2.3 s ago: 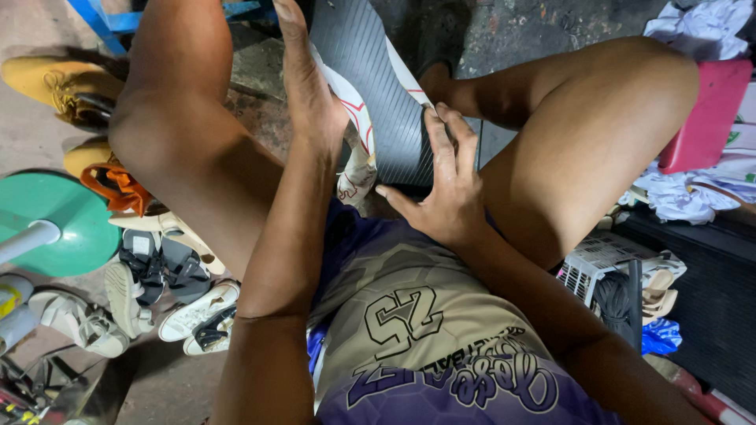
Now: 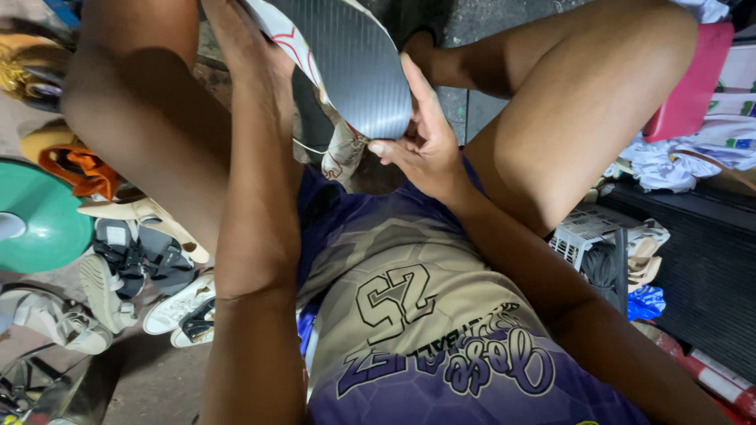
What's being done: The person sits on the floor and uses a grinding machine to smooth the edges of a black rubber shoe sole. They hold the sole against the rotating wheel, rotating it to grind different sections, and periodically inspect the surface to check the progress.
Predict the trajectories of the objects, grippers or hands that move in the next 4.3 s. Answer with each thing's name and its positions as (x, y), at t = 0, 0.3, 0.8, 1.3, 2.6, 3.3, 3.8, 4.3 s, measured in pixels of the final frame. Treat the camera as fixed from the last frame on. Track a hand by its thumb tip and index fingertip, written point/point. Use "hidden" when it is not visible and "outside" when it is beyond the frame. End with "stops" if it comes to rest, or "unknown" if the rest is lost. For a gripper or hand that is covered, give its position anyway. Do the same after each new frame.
black rubber shoe sole: (345, 53) (316, 21) (385, 52) (419, 67) (423, 74) (462, 86) (474, 135) (429, 141)
white sneaker with red trim: (295, 41) (292, 46) (350, 76) (386, 77) (381, 54) (415, 67) (436, 93) (409, 112)
left hand: outside outside outside outside (427, 88)/outside (450, 115)/(411, 8) (436, 145)/(425, 30) (436, 148)/(451, 60)
right hand: (372, 145)/(409, 59) (384, 154)/(401, 68) (390, 68)/(402, 4) (420, 69)/(400, 43) (414, 106)/(454, 23) (471, 89)/(496, 47) (475, 105)/(501, 56) (484, 103)/(477, 66)

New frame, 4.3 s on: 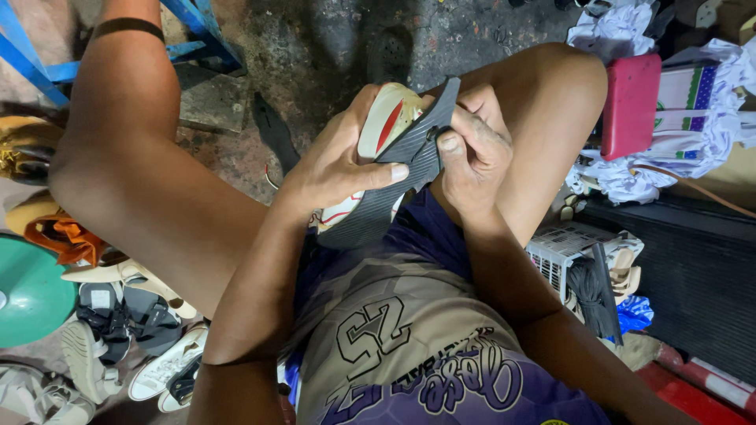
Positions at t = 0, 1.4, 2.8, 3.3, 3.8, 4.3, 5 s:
black rubber shoe sole: (396, 171) (456, 170) (423, 150) (425, 197) (412, 191) (384, 167) (392, 172)
white sneaker with red trim: (376, 148) (417, 150) (392, 141) (406, 164) (397, 154) (380, 132) (380, 137)
left hand: (402, 177)/(409, 100) (413, 182)/(412, 110) (410, 176)/(384, 98) (429, 207)/(409, 123) (419, 204)/(394, 112) (389, 194)/(371, 109) (361, 221)/(383, 116)
right hand: (439, 136)/(431, 104) (476, 156)/(443, 113) (456, 132)/(416, 99) (457, 198)/(420, 146) (418, 210)/(425, 149) (397, 185)/(424, 170) (411, 186)/(430, 179)

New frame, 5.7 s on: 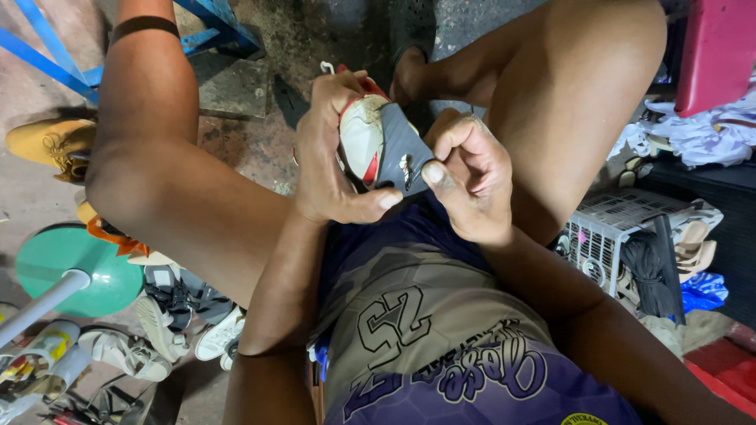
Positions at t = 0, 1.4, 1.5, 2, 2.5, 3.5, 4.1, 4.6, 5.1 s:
black rubber shoe sole: (404, 159) (388, 173) (388, 175) (387, 178) (396, 184) (377, 146) (374, 184) (370, 204) (375, 211)
white sneaker with red trim: (364, 132) (357, 123) (355, 124) (357, 129) (358, 138) (356, 109) (395, 151) (394, 150) (408, 154)
left hand: (400, 194)/(369, 102) (360, 198)/(352, 103) (360, 200)/(351, 104) (362, 192)/(350, 107) (388, 195)/(361, 108) (356, 133)/(349, 98) (366, 188)/(366, 125) (354, 171)/(357, 155) (368, 189)/(348, 167)
right hand: (427, 166)/(439, 161) (413, 170)/(424, 163) (413, 171)/(423, 164) (411, 176)/(425, 170) (414, 184)/(429, 176) (373, 184)/(380, 82) (375, 209)/(392, 114) (372, 205)/(396, 124) (379, 192)/(402, 148)

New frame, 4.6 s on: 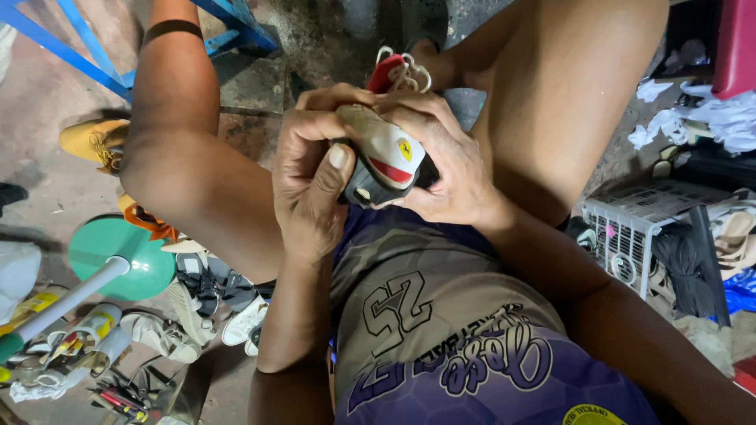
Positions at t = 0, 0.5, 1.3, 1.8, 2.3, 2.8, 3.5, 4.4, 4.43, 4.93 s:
black rubber shoe sole: (366, 189) (370, 194) (336, 168) (376, 146) (420, 138) (412, 143) (371, 142) (362, 152) (362, 152) (366, 147)
white sneaker with red trim: (387, 136) (360, 167) hidden (319, 244) (339, 173) (321, 158) (290, 157) (275, 184) (276, 185) (295, 173)
left hand: (346, 154)/(350, 141) (358, 171)/(340, 151) (312, 119)/(306, 95) (325, 36)/(317, 29) (358, 15)/(357, 32) (344, 37)/(354, 37) (292, 62)/(300, 63) (268, 73)/(274, 89) (270, 71)/(275, 89) (275, 71)/(270, 88)
right hand: (372, 192)/(390, 112) (378, 178)/(394, 133) (373, 184)/(390, 100) (360, 134)/(354, 89) (432, 65)/(374, 72) (420, 102)/(390, 82) (367, 174)/(352, 111) (366, 166)/(353, 126) (367, 166)/(354, 127) (374, 161)/(360, 122)

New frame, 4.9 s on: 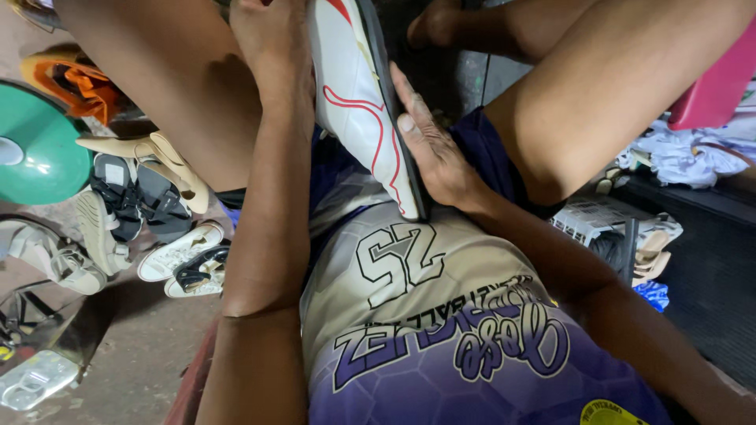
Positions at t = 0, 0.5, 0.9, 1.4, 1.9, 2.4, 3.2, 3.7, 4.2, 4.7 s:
black rubber shoe sole: (395, 106) (403, 111) (502, 69) (562, 91) (584, 125) (606, 147) (604, 163) (611, 160) (611, 164) (629, 147)
white sneaker with red trim: (358, 100) (360, 108) (353, 78) (428, 135) (395, 150) stops
left hand: outside outside outside (451, 95)/(450, 85) (470, 84)/(472, 99) (673, 17)/outside (695, 43)/(693, 40) (695, 73)/(668, 89) (673, 88)/(647, 117) (660, 122)/(675, 88)
right hand: (407, 123)/(399, 73) (419, 132)/(400, 90) (532, 96)/(480, 60) (592, 150)/(513, 109) (608, 200)/(542, 135) (613, 235)/(549, 151) (575, 201)/(534, 155) (624, 183)/(611, 133) (675, 140)/(662, 104) (653, 136)/(646, 98)

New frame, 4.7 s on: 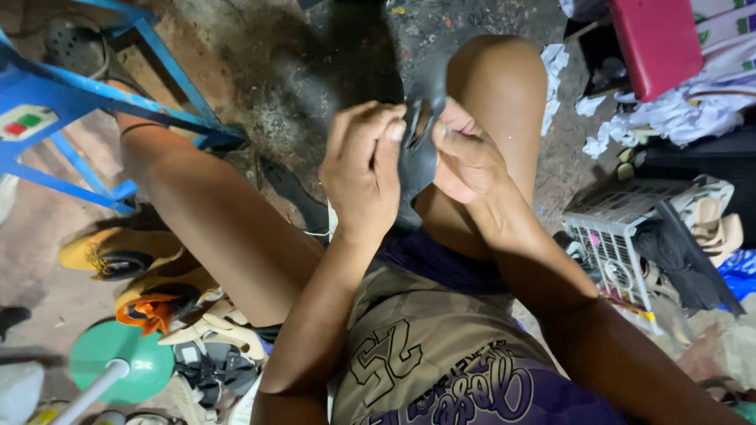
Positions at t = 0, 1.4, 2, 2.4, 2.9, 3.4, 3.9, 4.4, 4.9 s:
black rubber shoe sole: (418, 148) (352, 153) (330, 161) (299, 144) (316, 139) (309, 152) (276, 89) (234, 83) (241, 69)
left hand: (407, 129)/(391, 109) (332, 148)/(304, 112) (308, 166)/(294, 152) (293, 153)/(278, 152) (305, 144)/(276, 114) (292, 156)/(263, 119) (92, 145)/(98, 137) (70, 153)/(76, 144) (66, 147)/(71, 134)
right hand: (441, 127)/(420, 107) (365, 118)/(358, 103) (323, 135)/(306, 126) (309, 164)/(303, 131) (329, 157)/(326, 152) (322, 165)/(320, 148) (275, 100)/(280, 84) (239, 95)/(246, 82) (246, 83)/(255, 78)

